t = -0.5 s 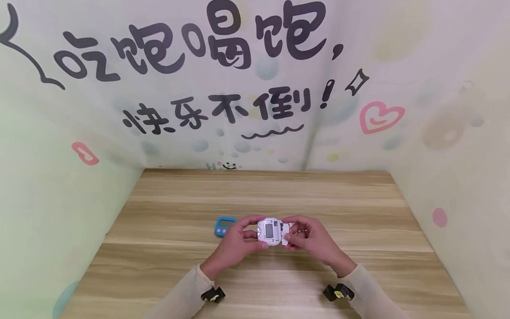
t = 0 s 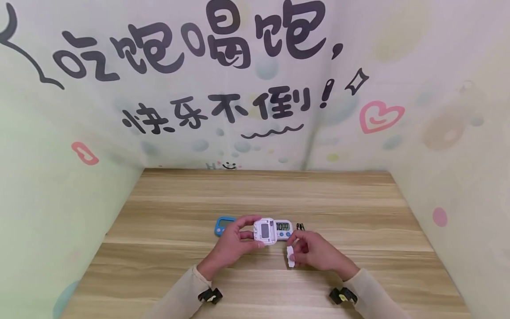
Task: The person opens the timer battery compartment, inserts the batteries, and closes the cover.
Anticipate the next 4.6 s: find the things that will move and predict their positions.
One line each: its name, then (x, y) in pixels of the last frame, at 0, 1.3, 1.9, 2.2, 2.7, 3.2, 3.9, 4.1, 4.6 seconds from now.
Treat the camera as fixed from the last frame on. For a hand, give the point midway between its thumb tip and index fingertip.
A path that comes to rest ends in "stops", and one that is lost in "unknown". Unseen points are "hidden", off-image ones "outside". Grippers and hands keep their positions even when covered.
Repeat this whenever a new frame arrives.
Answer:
small black battery: (298, 227) (298, 227) (298, 227) (300, 229) (296, 228) (284, 229) (276, 236) stops
right hand: (288, 254) (294, 239) (295, 230) (296, 231) (292, 227) (282, 230) (272, 238) stops

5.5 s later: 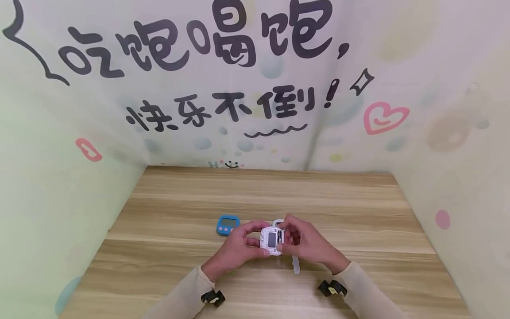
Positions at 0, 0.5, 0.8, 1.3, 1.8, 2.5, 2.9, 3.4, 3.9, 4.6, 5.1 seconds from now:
white digital timer: (272, 240) (270, 235) (266, 232) (265, 233) (265, 233) (267, 235) (268, 236) (269, 237) (271, 238) (271, 237) (266, 226)
white battery cover: (296, 264) (296, 264) (296, 264) (296, 262) (296, 262) (298, 259) (293, 247) (285, 240) (282, 239) (280, 238) (274, 225)
left hand: (268, 237) (267, 233) (263, 231) (262, 231) (261, 232) (263, 233) (264, 234) (265, 235) (266, 236) (268, 235) (262, 226)
right hand: (277, 240) (281, 234) (288, 239) (293, 259) (294, 263) (294, 261) (290, 246) (283, 237) (279, 235) (278, 238) (271, 232)

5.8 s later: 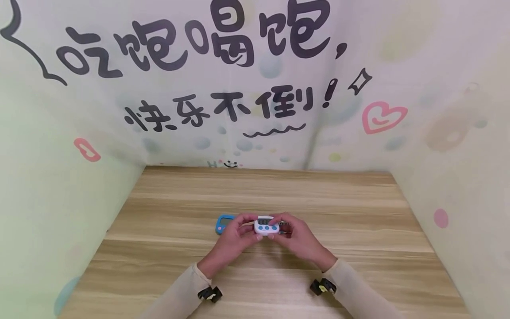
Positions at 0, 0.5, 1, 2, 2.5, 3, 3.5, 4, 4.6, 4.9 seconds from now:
white digital timer: (267, 225) (261, 223) (257, 223) (257, 232) stops
blue digital timer: (226, 224) (226, 224) (226, 224) (231, 223) (228, 225) (229, 226) (234, 222) (250, 218) (262, 215) (262, 214)
left hand: (260, 225) (254, 225) (251, 225) (240, 220) (226, 223) (223, 225) (229, 222) (244, 218) (254, 212) (256, 210)
right hand: (268, 230) (260, 226) (256, 227) (248, 222) (236, 222) (233, 224) (238, 219) (253, 217) (263, 222) (265, 221)

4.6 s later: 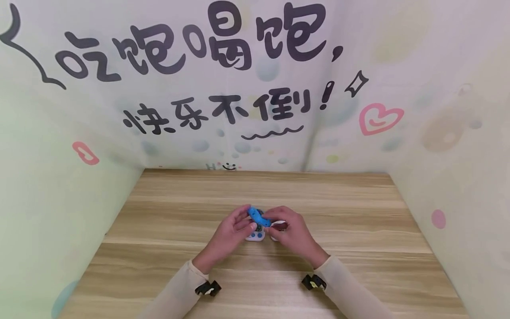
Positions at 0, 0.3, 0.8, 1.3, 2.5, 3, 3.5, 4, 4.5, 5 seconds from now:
blue digital timer: (259, 217) (259, 217) (265, 226) (266, 228) (253, 222) (254, 224) (255, 226) stops
blue battery cover: hidden (267, 216) (274, 225) (275, 227) (279, 248) (280, 258) stops
left hand: (253, 214) (255, 212) (262, 223) (262, 224) (248, 218) (249, 220) (250, 221) stops
right hand: (262, 224) (263, 223) (269, 221) (269, 222) (275, 245) (276, 255) (280, 249) (294, 233) (299, 229) (301, 232)

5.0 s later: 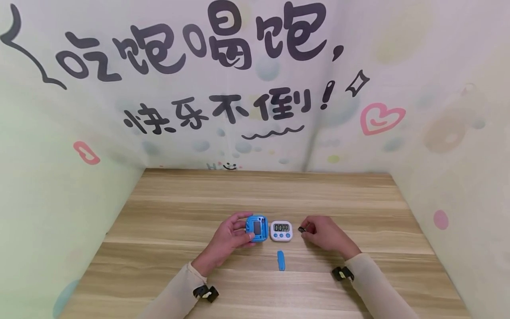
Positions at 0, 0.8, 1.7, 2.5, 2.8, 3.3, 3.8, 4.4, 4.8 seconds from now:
blue digital timer: (257, 229) (258, 230) (260, 229) (259, 231) (260, 230) (266, 237) (264, 235) (255, 231) (254, 231)
small black battery: (302, 229) (287, 223) (269, 230) (268, 231) (268, 230) (273, 236) (271, 234) (262, 230) (261, 230)
left hand: (253, 224) (255, 225) (256, 225) (255, 226) (256, 226) (263, 232) (260, 229) (253, 227) (252, 227)
right hand: (302, 233) (287, 228) (267, 233) (264, 234) (265, 231) (268, 229) (269, 229) (276, 253) (276, 260)

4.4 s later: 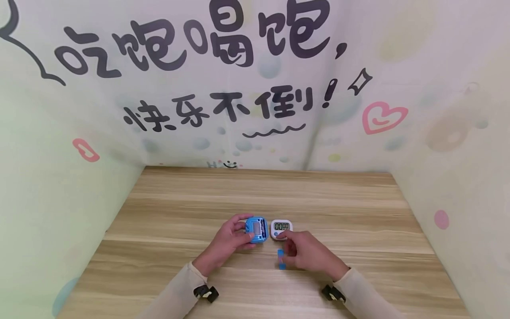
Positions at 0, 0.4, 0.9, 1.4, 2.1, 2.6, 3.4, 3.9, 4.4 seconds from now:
blue digital timer: (256, 229) (254, 229) (255, 231) (257, 233) (263, 237) (264, 239) (259, 232) (266, 225) (259, 227)
blue battery cover: (281, 259) (282, 257) (283, 255) (279, 245) (274, 237) (273, 239) (267, 230) hidden hidden
left hand: (253, 225) (252, 225) (252, 227) (254, 229) (260, 231) (260, 233) (255, 229) (259, 225) (253, 228)
right hand: (276, 251) (277, 259) (278, 258) (276, 239) (271, 231) (270, 234) (266, 235) (271, 231) (262, 227)

